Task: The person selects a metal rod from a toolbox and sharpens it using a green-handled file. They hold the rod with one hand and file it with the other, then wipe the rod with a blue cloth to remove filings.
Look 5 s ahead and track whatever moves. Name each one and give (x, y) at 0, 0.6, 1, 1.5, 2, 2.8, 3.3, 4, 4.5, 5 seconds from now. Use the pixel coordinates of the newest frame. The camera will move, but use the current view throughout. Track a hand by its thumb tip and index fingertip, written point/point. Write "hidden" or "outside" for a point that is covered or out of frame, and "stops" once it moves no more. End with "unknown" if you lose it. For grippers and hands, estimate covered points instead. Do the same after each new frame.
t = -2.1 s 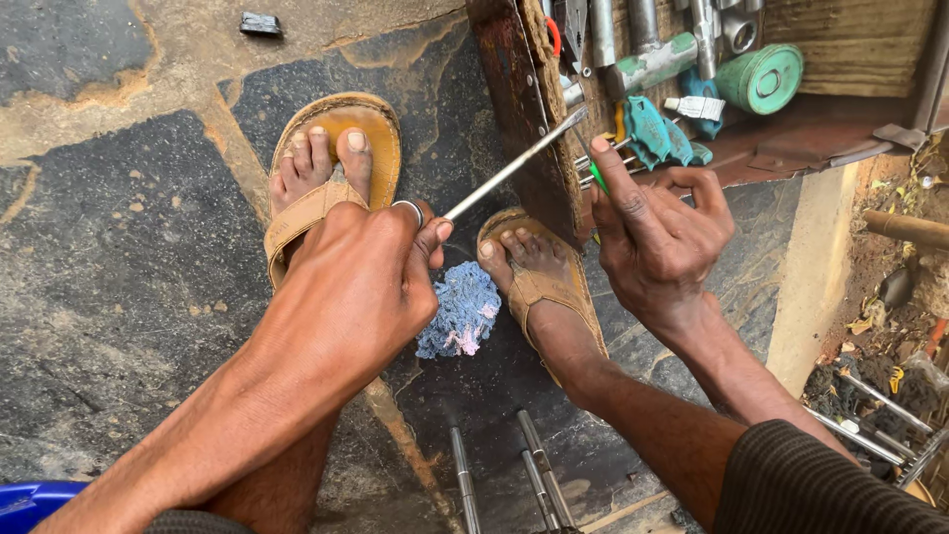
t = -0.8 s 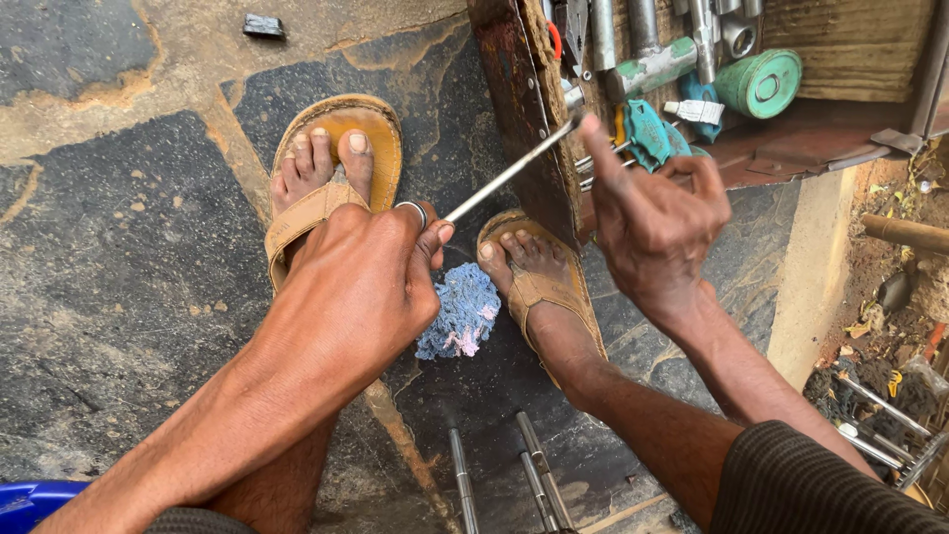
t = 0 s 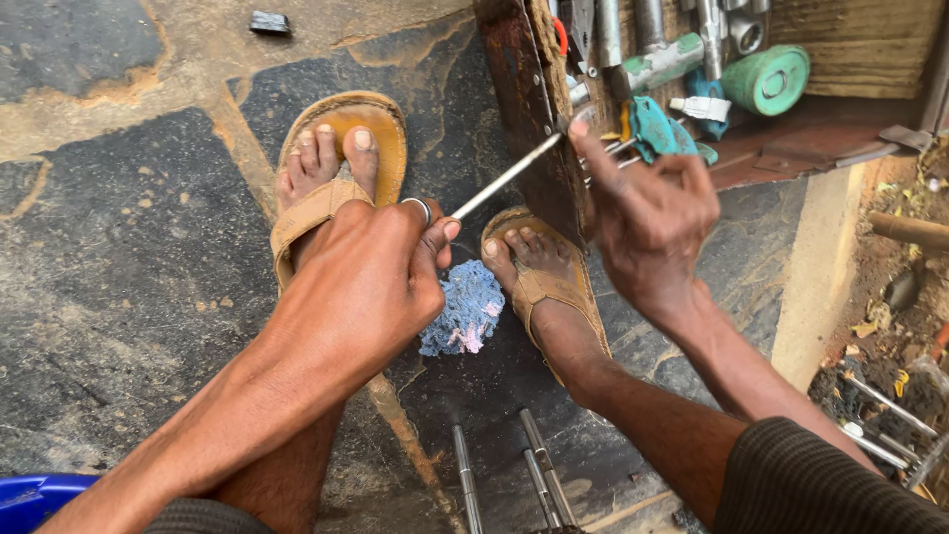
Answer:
small green-handled blade: hidden hidden hidden (609, 131) (638, 138) (603, 122) (607, 135) (612, 162) stops
right hand: (595, 165)/(584, 133) (600, 157)/(597, 120) (591, 167)/(586, 129) (616, 135)/(609, 153) (648, 138)/(632, 163) (618, 127)/(609, 159) (615, 144)/(607, 175) (630, 156)/(620, 184) stops

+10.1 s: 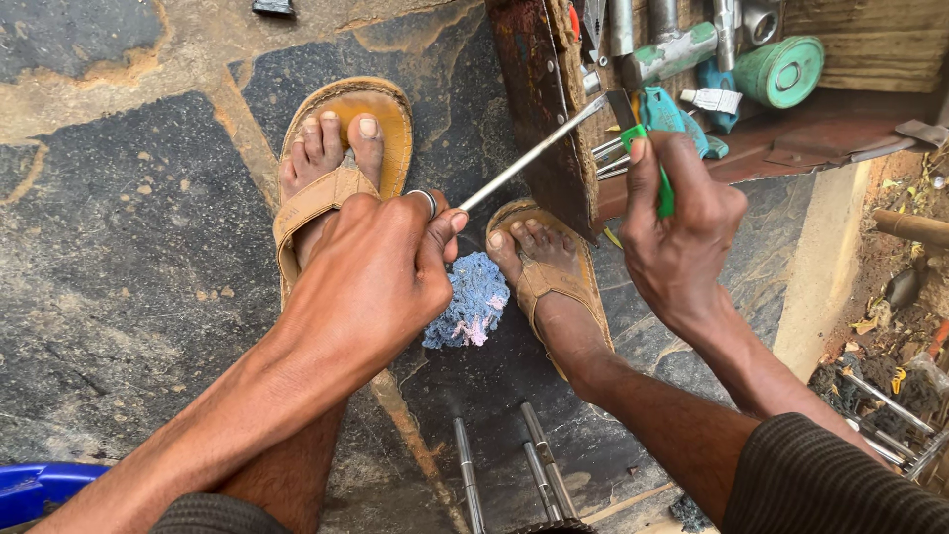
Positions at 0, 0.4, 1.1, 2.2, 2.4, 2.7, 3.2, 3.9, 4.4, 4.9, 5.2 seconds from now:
green-handled flathead screwdriver: (473, 200) (473, 196) (475, 180) (474, 181) (477, 179) (483, 181) (490, 182) (504, 164) stops
small green-handled blade: (633, 136) (601, 159) (654, 130) (609, 103) (593, 116) (580, 136) (618, 108) (567, 139) (581, 120) (593, 108) (586, 113)
left hand: (433, 231)/(437, 253) (430, 229)/(434, 255) (465, 199)/(443, 247) (454, 202)/(434, 260) (459, 199)/(438, 255) (455, 205)/(441, 250) (472, 205)/(459, 261) (494, 172)/(485, 235) (496, 168)/(495, 232) stops
right hand: (637, 148)/(626, 166) (621, 160)/(616, 179) (662, 133)/(659, 158) (619, 113)/(610, 124) (609, 122)/(601, 132) (597, 142)/(591, 146) (626, 122)/(615, 136) (602, 130)/(592, 153) (610, 119)/(605, 148) (615, 116)/(603, 147) (616, 107)/(617, 146)

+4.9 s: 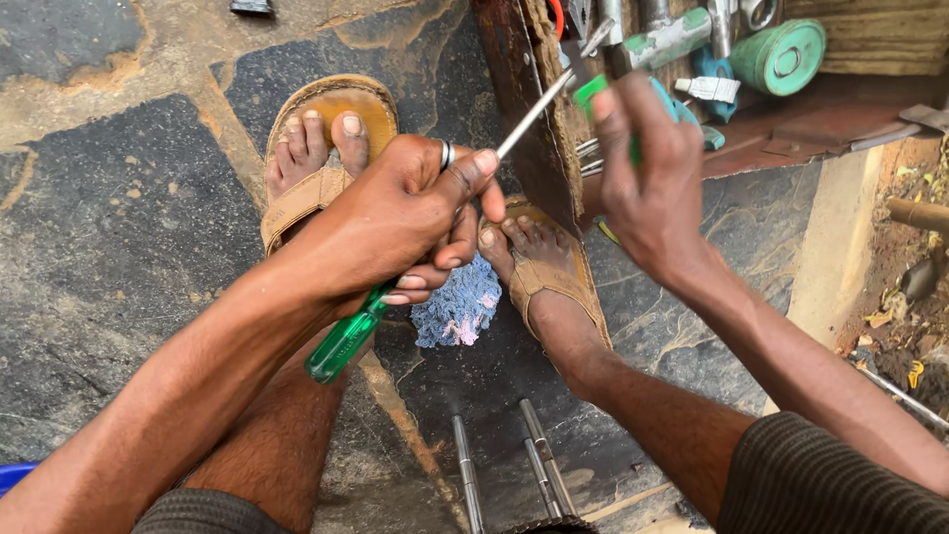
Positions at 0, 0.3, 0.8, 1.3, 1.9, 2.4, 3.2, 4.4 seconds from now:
green-handled flathead screwdriver: (503, 150) (502, 149) (502, 152) (502, 152) (492, 151) (492, 154) (483, 154) (493, 131)
small green-handled blade: (590, 93) (583, 99) (593, 101) (600, 97) (571, 128) (577, 129) (575, 131) (589, 134)
left hand: (490, 157)/(492, 223) (490, 162)/(487, 221) (492, 161)/(487, 223) (491, 163)/(484, 225) (484, 171)/(480, 204) (483, 175)/(478, 187) (469, 168)/(461, 151) (435, 183)/(441, 142)
right hand: (612, 101)/(602, 134) (613, 92)/(616, 132) (618, 103)/(610, 136) (613, 109)/(611, 144) (607, 124)/(601, 152) (609, 129)/(601, 156) (610, 125)/(604, 158) (615, 134)/(605, 166)

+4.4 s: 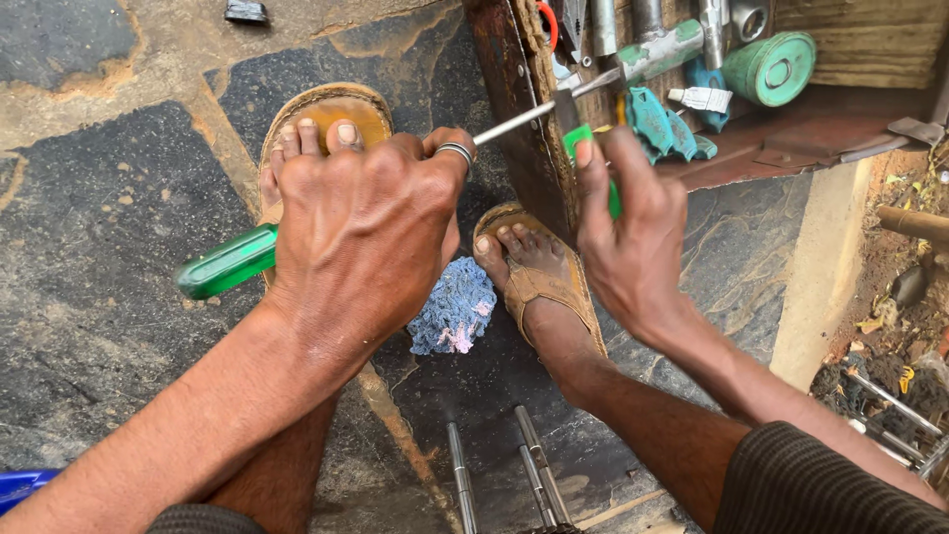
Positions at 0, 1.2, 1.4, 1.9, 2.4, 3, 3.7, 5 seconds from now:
green-handled flathead screwdriver: (482, 138) (482, 142) (479, 145) (478, 139) (480, 148) (490, 170) (488, 175) (464, 188)
small green-handled blade: (578, 139) (604, 123) (601, 119) (567, 142) (609, 115) (620, 110) (571, 144) (626, 115)
left hand: (426, 189)/(431, 149) (417, 161)/(421, 137) (412, 168)/(419, 139) (416, 176)/(422, 137) (415, 187)/(418, 168) (471, 195)/(443, 213) (470, 190)/(470, 225) (458, 199)/(442, 191)
right hand: (603, 139)/(595, 171) (623, 124)/(615, 156) (602, 134)/(600, 165) (591, 143)/(584, 157) (605, 124)/(607, 156) (614, 125)/(615, 160) (586, 148)/(587, 173) (629, 121)/(636, 166)

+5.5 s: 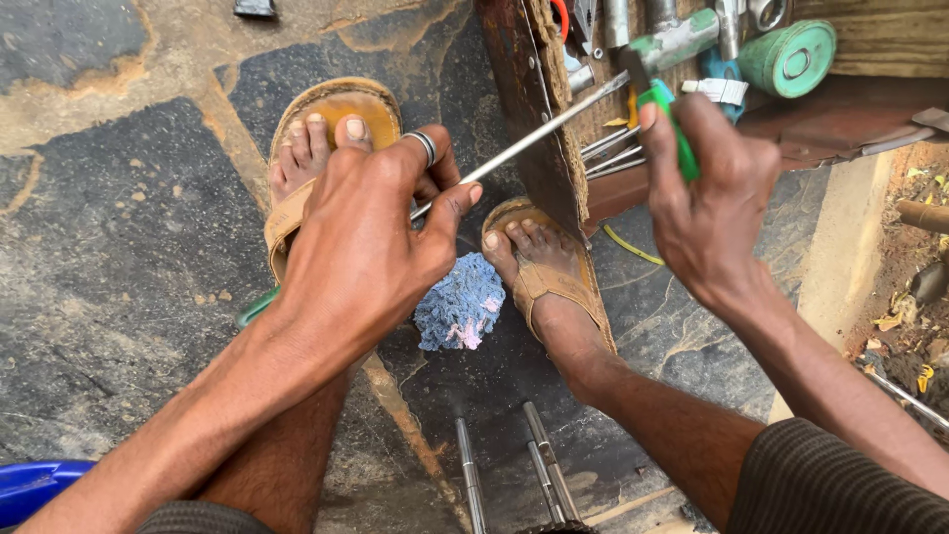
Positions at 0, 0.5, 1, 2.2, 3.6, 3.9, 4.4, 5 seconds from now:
green-handled flathead screwdriver: (472, 178) (463, 172) (456, 157) (477, 132) (463, 125) stops
small green-handled blade: (654, 98) (664, 88) (644, 97) (600, 110) (620, 100) stops
left hand: (451, 195)/(442, 191) (462, 182)/(447, 164) (436, 166)/(430, 152) (437, 161)/(453, 117) (411, 155)/(434, 133) (411, 149)/(438, 140) (417, 160)/(437, 142) (425, 160)/(441, 147)
right hand: (660, 105)/(661, 150) (668, 93)/(678, 151) (648, 117)/(647, 139) (608, 131)/(618, 153) (624, 120)/(626, 151) (621, 119)/(627, 142) (625, 115)/(633, 152) (625, 117)/(631, 139)

